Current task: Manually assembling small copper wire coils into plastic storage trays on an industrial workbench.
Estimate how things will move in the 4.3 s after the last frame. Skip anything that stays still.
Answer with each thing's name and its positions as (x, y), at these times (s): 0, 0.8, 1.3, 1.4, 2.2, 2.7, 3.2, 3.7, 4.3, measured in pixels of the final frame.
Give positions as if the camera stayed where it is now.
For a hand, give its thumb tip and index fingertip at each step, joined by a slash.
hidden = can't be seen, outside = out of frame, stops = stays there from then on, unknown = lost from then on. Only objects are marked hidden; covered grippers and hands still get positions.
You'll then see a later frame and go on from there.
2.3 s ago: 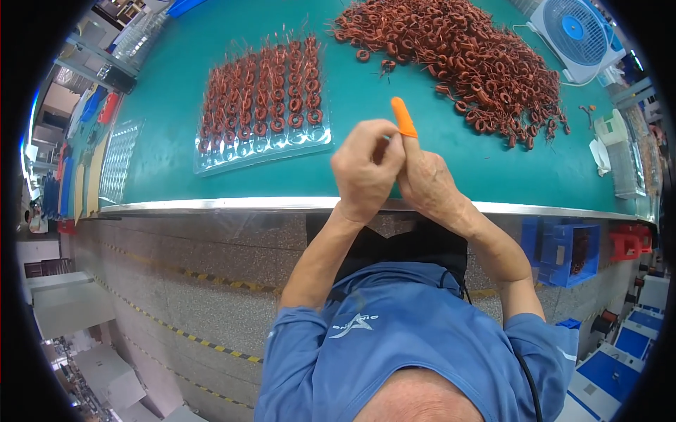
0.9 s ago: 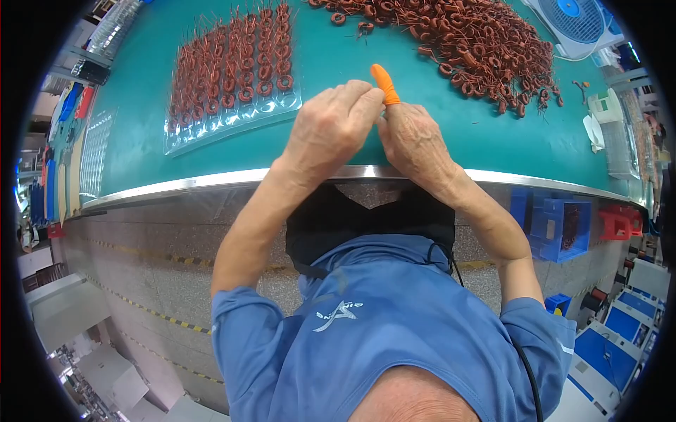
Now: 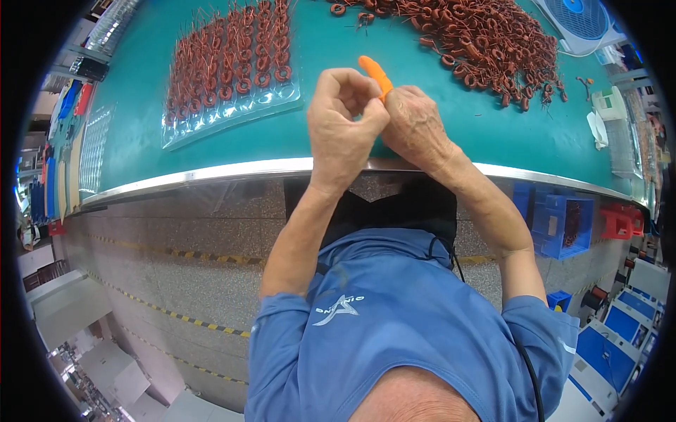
copper wire ring coil: hidden hidden hidden hidden (332, 109) (344, 110) (343, 109) (350, 103) (330, 106)
left hand: (378, 100)/(366, 85) (356, 104)/(354, 85) (357, 100)/(364, 96) (358, 102)/(365, 99) (319, 111)/(314, 110) (354, 115)/(342, 110) (357, 112)/(360, 102) (355, 108)/(356, 100) (344, 107)/(342, 97)
right hand: (379, 107)/(374, 89) (411, 81)/(361, 77) (403, 98)/(349, 89) (405, 100)/(350, 90) (397, 78)/(377, 89) (355, 83)/(352, 83) (350, 91)/(351, 88) (362, 88)/(366, 90) (355, 89)/(352, 99)

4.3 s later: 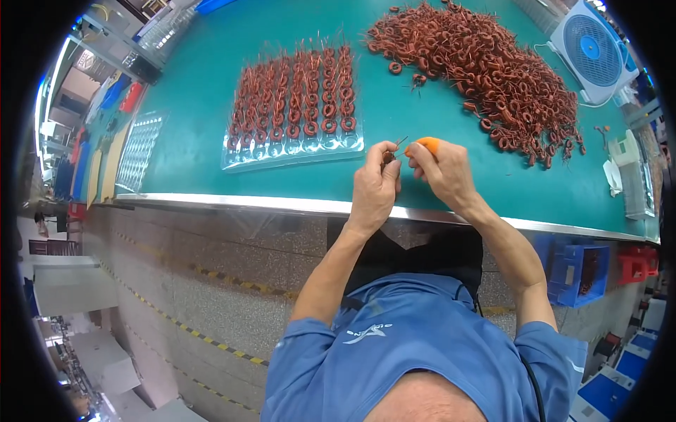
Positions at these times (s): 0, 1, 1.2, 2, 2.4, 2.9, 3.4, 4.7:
copper wire ring coil: (389, 158) (416, 162) (414, 170) (408, 177) (411, 174) (416, 171) (416, 172) (387, 172)
left hand: (401, 161)/(399, 151) (419, 166)/(420, 162) (420, 166)/(427, 164) (416, 177)/(421, 169) (415, 174)/(420, 171) (416, 167)/(416, 156) (425, 181)/(415, 165) (394, 169)/(397, 157)
right hand: (413, 147)/(408, 154) (428, 142)/(427, 150) (429, 155)/(427, 157) (426, 158)/(422, 155) (434, 150)/(424, 151) (428, 157)/(427, 169) (426, 164)/(432, 166) (425, 150)/(418, 150)

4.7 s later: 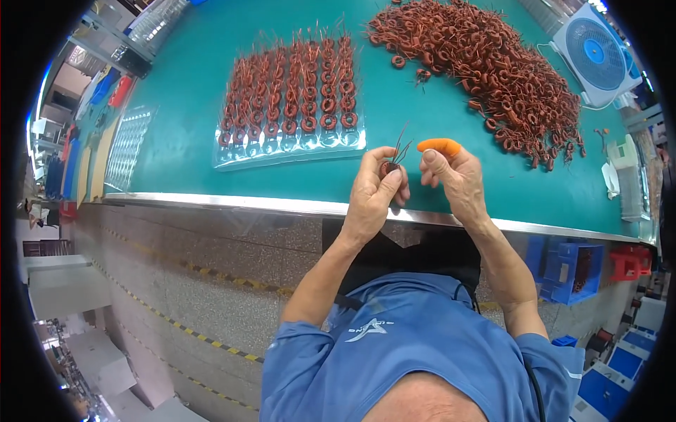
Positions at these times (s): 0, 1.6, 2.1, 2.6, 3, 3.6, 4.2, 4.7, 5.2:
copper wire ring coil: (389, 170) (350, 135) stops
copper wire ring coil: hidden hidden hidden hidden (426, 101) (419, 127) (408, 132) (398, 128) (417, 156)
left hand: (397, 168)/(399, 155) (400, 419)/(411, 412) outside (392, 161)/(405, 139) (425, 97)/(425, 92) (417, 112)/(427, 115) (406, 118)/(413, 122) (412, 132)/(412, 121) (425, 154)/(428, 151)
right hand: (430, 149)/(421, 147) (383, 79)/(389, 67) (401, 53)/(401, 39) (420, 24)/(418, 21) (438, 80)/(430, 79) (436, 122)/(443, 117) (439, 103)/(424, 110) (429, 122)/(422, 127) (436, 119)/(430, 131)

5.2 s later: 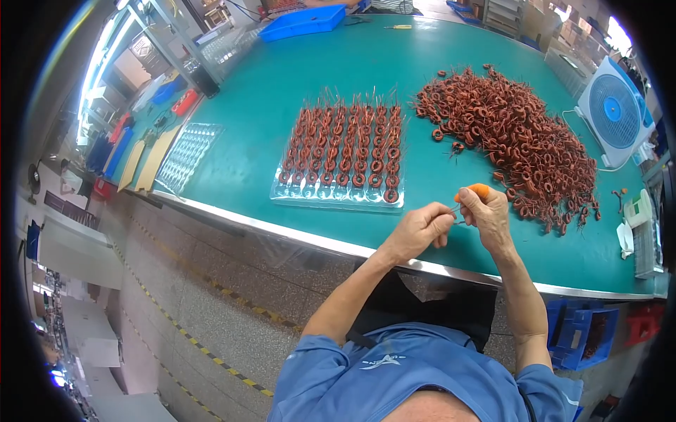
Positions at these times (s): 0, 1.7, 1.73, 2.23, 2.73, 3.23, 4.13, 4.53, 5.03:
copper wire ring coil: (444, 219) hidden hidden (435, 226) (430, 224) (432, 230) (442, 232) (422, 221) (399, 209)
left hand: (450, 218)/(453, 217) (438, 244)/(443, 225) (435, 243)/(443, 226) (438, 230)/(437, 217) (437, 221)/(445, 219) (437, 225)/(446, 225) (440, 228)/(449, 230) (399, 222)/(403, 220) (366, 189)/(363, 185)
right hand: (462, 189)/(457, 199) (452, 220)/(451, 228) (453, 221)/(452, 228) (453, 214)/(449, 223) (447, 214)/(441, 204) (458, 205)/(445, 210) (454, 223)/(455, 226) (448, 198)/(449, 191) (473, 155)/(468, 147)

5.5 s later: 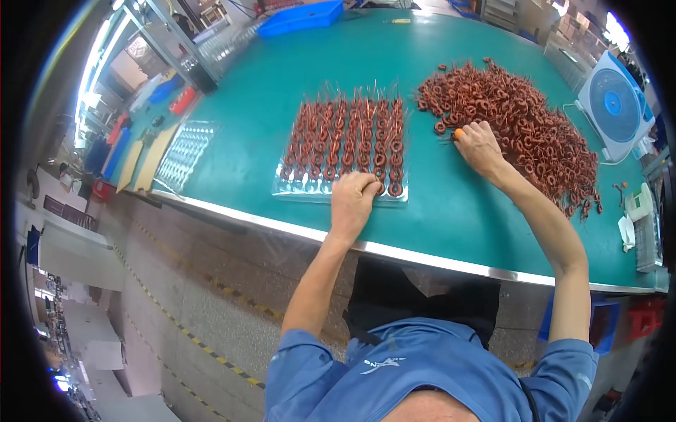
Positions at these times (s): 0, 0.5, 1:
copper wire ring coil: (455, 138) (436, 166) (453, 206)
left hand: (376, 183)/(373, 181) (432, 171)/(432, 154) (446, 205)/(451, 202)
right hand: (458, 138)/(462, 139) (439, 179)/(443, 171) (449, 186)/(441, 180)

